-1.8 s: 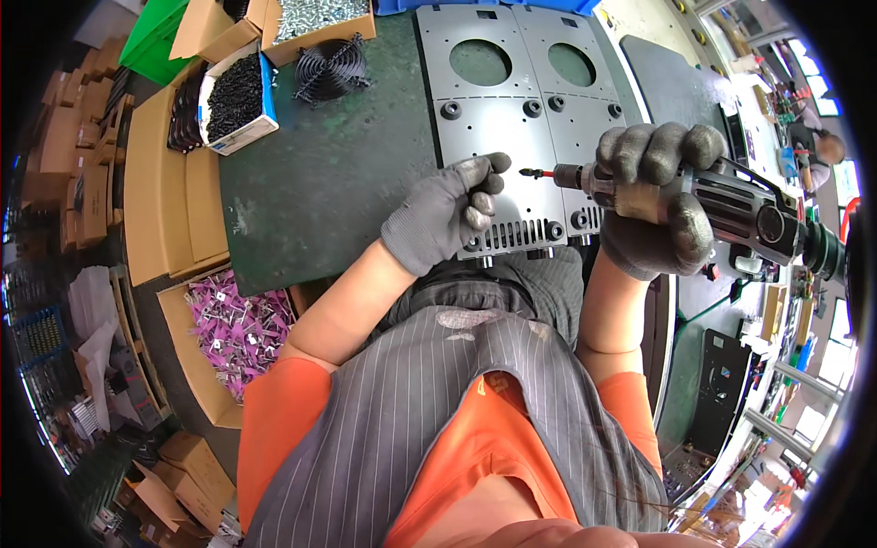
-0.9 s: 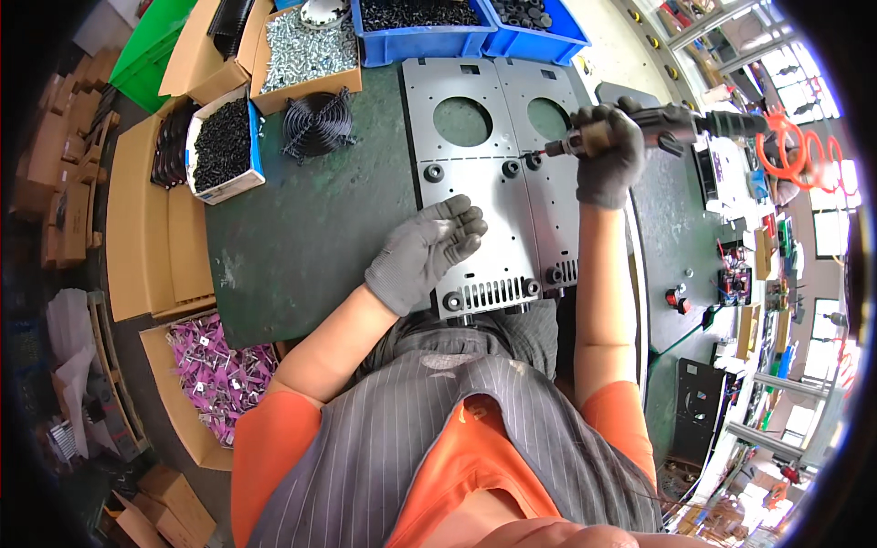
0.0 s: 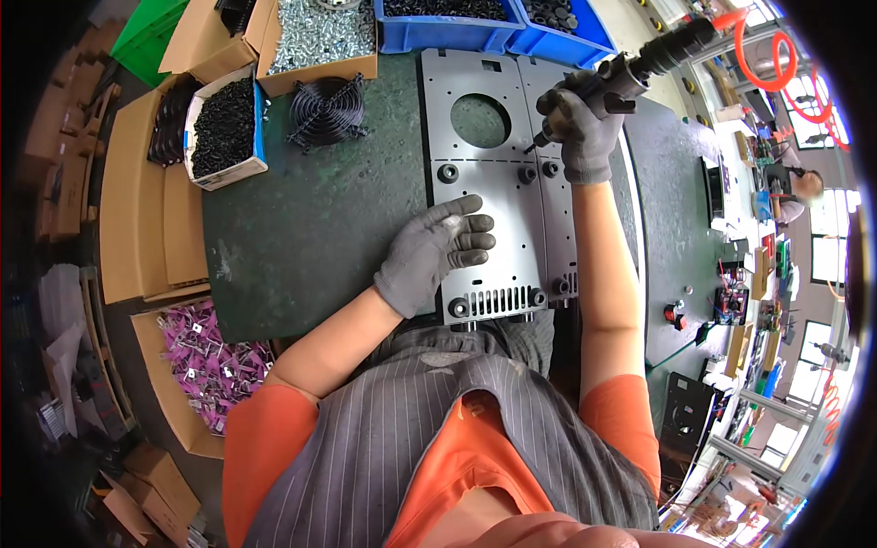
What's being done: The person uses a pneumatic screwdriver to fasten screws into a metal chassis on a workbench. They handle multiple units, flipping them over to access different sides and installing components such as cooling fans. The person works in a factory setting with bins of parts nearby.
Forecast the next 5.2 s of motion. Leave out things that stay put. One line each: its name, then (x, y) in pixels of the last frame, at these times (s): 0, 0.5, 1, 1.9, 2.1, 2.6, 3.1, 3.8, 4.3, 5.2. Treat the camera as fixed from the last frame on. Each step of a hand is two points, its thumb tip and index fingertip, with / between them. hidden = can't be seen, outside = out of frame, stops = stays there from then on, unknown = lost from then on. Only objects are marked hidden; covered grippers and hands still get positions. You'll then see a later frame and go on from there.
pneumatic screwdriver: (617, 85) (694, 186) (691, 312) (698, 207) (704, 154) (690, 139) (707, 196) (713, 268) (710, 287) (699, 151)
left hand: (459, 221)/(478, 207) (480, 220)/(493, 204) (514, 233)/(533, 252) (480, 232)/(503, 215) (474, 231)/(495, 208) (474, 228)/(496, 210) (520, 205)/(537, 208) (546, 218)/(557, 236) (548, 220)/(563, 239) (512, 220)/(530, 202)
right hand: (563, 94)/(571, 77) (666, 187)/(665, 135) (662, 311)/(686, 272) (685, 194)/(687, 171) (676, 136)/(683, 133) (658, 126)/(670, 119) (697, 194)/(696, 159) (698, 273)/(708, 226) (694, 289)/(710, 251) (672, 137)/(678, 130)

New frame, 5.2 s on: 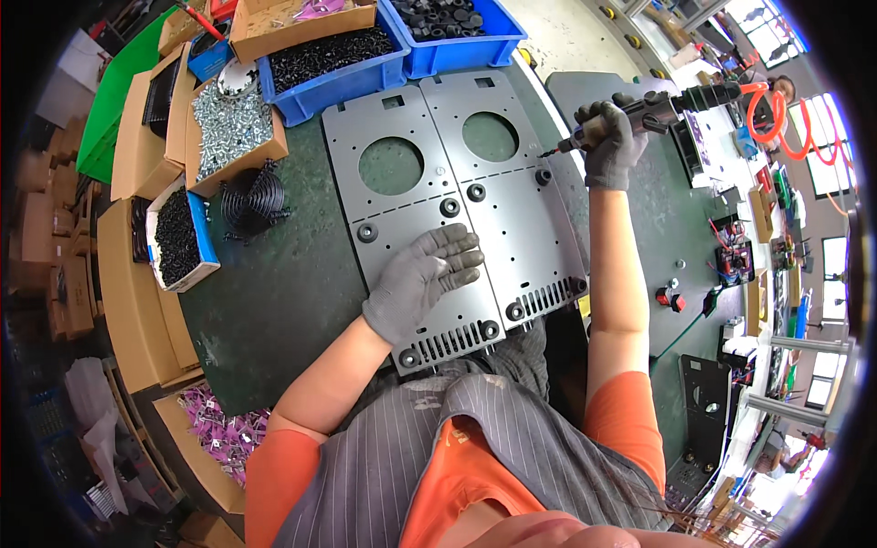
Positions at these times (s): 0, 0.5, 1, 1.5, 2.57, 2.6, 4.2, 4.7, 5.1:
pneumatic screwdriver: (644, 114) (612, 83) (649, 99) (674, 306) hidden hidden hidden (638, 325) (638, 325)
gray metal chassis: (411, 230) (411, 230) (411, 230) (411, 230) (411, 230) (411, 230) (467, 267) (445, 329) (416, 276)
gray metal chassis: (515, 201) (515, 201) (515, 201) (515, 201) (515, 201) (515, 201) (674, 171) (577, 244) (555, 224)
left hand: (445, 259)/(463, 234) (445, 264)/(462, 237) (442, 250)/(458, 233) (170, 213)/(163, 203) (386, 229)/(379, 206) (386, 229)/(380, 206) (509, 81)/(465, 62) (411, 453)/(383, 382) (407, 356)/(382, 316)
right hand: (608, 109)/(615, 98) (568, 93)/(576, 82) (611, 112)/(602, 92) (653, 318)/(655, 294) (603, 275)/(646, 250) (602, 266)/(645, 239) unknown

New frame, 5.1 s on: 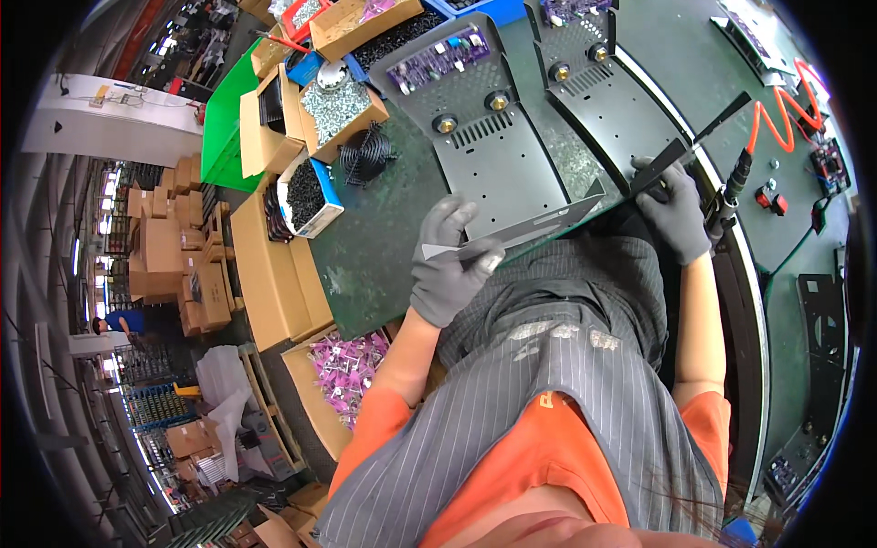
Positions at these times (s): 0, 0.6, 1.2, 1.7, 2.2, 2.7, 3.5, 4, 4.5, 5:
gray metal chassis: (500, 178) (496, 146) (542, 157) (542, 157) (542, 157) (542, 157) (542, 157) (505, 135) (494, 121) (494, 123)
gray metal chassis: (619, 121) (586, 99) (613, 93) (609, 73) (601, 74) (583, 74) (580, 100) stops
red and black rocker switch: (778, 205) (778, 205) (777, 210) (715, 136) (693, 113) (684, 96) stops
red and black rocker switch: (765, 196) (765, 196) (765, 196) (765, 196) (765, 196) (765, 196) (738, 207) (573, 170) (576, 166) (563, 142)
left hand: (500, 250)/(477, 218) (498, 236)/(499, 221) (533, 88)/(540, 65) (659, 117)/(631, 92) (670, 122)/(633, 101) (659, 103)/(626, 95) (625, 102)/(611, 96) (530, 185)/(510, 163) (566, 197)/(524, 168) (552, 176)/(521, 162)
right hand: (646, 197)/(641, 165) (610, 185)/(608, 159) (773, 220)/(781, 199) (707, 156)/(713, 130) (686, 124)/(692, 93) (712, 130)/(718, 96) (744, 217)/(733, 184) (579, 183)/(585, 153) (604, 182)/(608, 133) (581, 163)/(565, 117)

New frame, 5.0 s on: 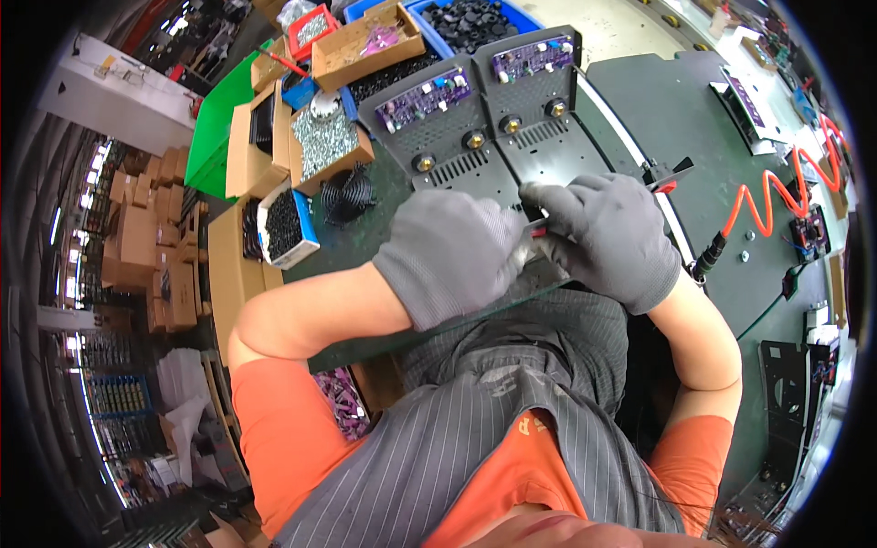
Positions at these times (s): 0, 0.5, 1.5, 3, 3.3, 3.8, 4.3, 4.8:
pneumatic screwdriver: (702, 266) (702, 266) (702, 266) (702, 266) (702, 266) (702, 266) (702, 266) (652, 280)
gray metal chassis: (473, 188) (469, 217) (482, 197) (482, 197) (482, 197) (472, 197) (480, 186) (483, 180)
black cooling fan: hidden hidden hidden (466, 244) (485, 211) stops
black cooling fan: hidden hidden hidden (479, 220) (554, 169) (590, 178) stops
left hand: (520, 255)/(493, 239) (240, 216)/(240, 206) (279, 233)/(266, 237) (470, 196)/(466, 184) (532, 151)/(523, 144) (446, 191)/(430, 155) (468, 240)/(439, 212) (373, 109)/(367, 109)
right hand: (550, 244)/(541, 198) (562, 244)/(541, 199) (592, 164)/(600, 147) (744, 301)/(759, 261) (729, 337)/(738, 313) (626, 232)/(655, 196) (626, 215)/(655, 188) (703, 286)/(706, 266)

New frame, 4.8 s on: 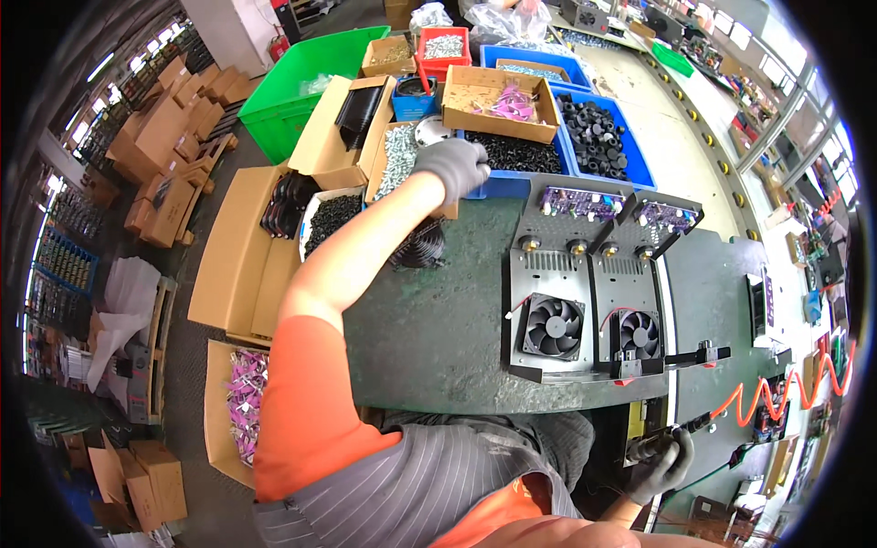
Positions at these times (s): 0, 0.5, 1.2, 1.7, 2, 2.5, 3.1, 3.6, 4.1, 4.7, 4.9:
pneumatic screwdriver: (660, 441) (657, 439) (653, 437) (654, 438) (655, 443) (642, 475) (643, 498) (573, 453) (527, 449) (492, 418) (496, 421)
handful of black screws: hidden hidden hidden (478, 145) (426, 224) (415, 296) stops
left hand: (491, 173)/(481, 166) (516, 171)/(505, 165) (506, 171)/(499, 163) (493, 135)/(493, 139) (441, 207)/(445, 203) (414, 286)/(419, 273) (414, 281)/(422, 271) (446, 306)/(441, 296) (444, 308)/(458, 299) (429, 320)/(446, 317) (440, 330)/(455, 328)
right hand: (677, 446)/(685, 431) (683, 434)/(677, 416) (670, 438)/(666, 418) (665, 441)/(665, 419) (674, 438)/(669, 418) (658, 446)/(654, 446) (642, 510)/(647, 479) (568, 483)/(581, 443) (519, 491)/(525, 433) (482, 465)/(487, 406) (484, 466)/(489, 409)

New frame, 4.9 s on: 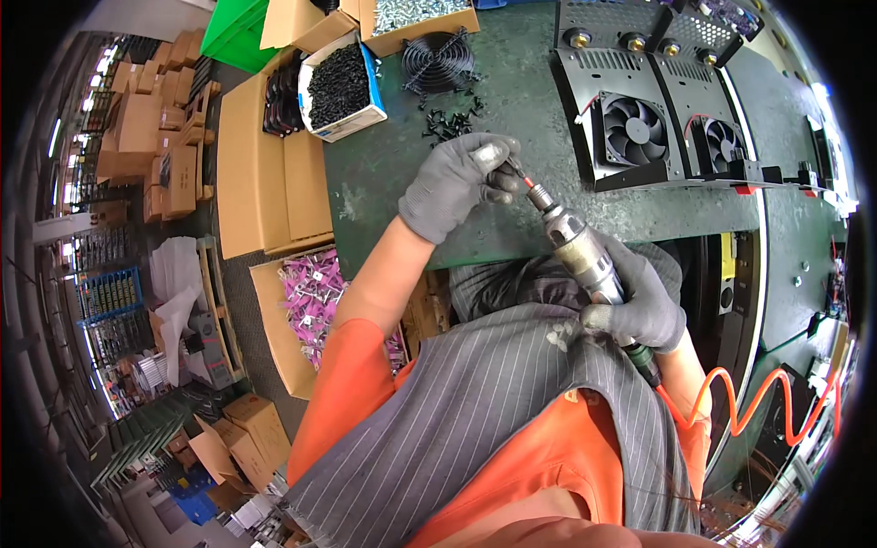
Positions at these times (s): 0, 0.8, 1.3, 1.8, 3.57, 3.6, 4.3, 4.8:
pneumatic screwdriver: (586, 260) (621, 281) (666, 336) (683, 325) (715, 326) (717, 327) (714, 319) (686, 311)
black cooling fan: (634, 130) (634, 130) (634, 130) (634, 130) (674, 171) (675, 170) (689, 180) (688, 180)
round wire fan grille: (438, 63) (443, 60) (589, 220) (647, 224) hidden hidden hidden hidden
left hand: (494, 150)/(512, 148) (416, 35)/(414, 22) (570, 225)/(583, 195) (628, 244)/(649, 214) (660, 168)/(676, 146) (661, 164)/(679, 139) (672, 174)/(696, 161) (681, 184)/(698, 163)
right hand: (585, 322)/(578, 245) (617, 342)/(613, 257) (656, 399)/(663, 315) (675, 383)/(678, 305) (711, 373)/(694, 325) (713, 372)/(696, 326) (707, 361)/(697, 309) (672, 359)/(671, 310)

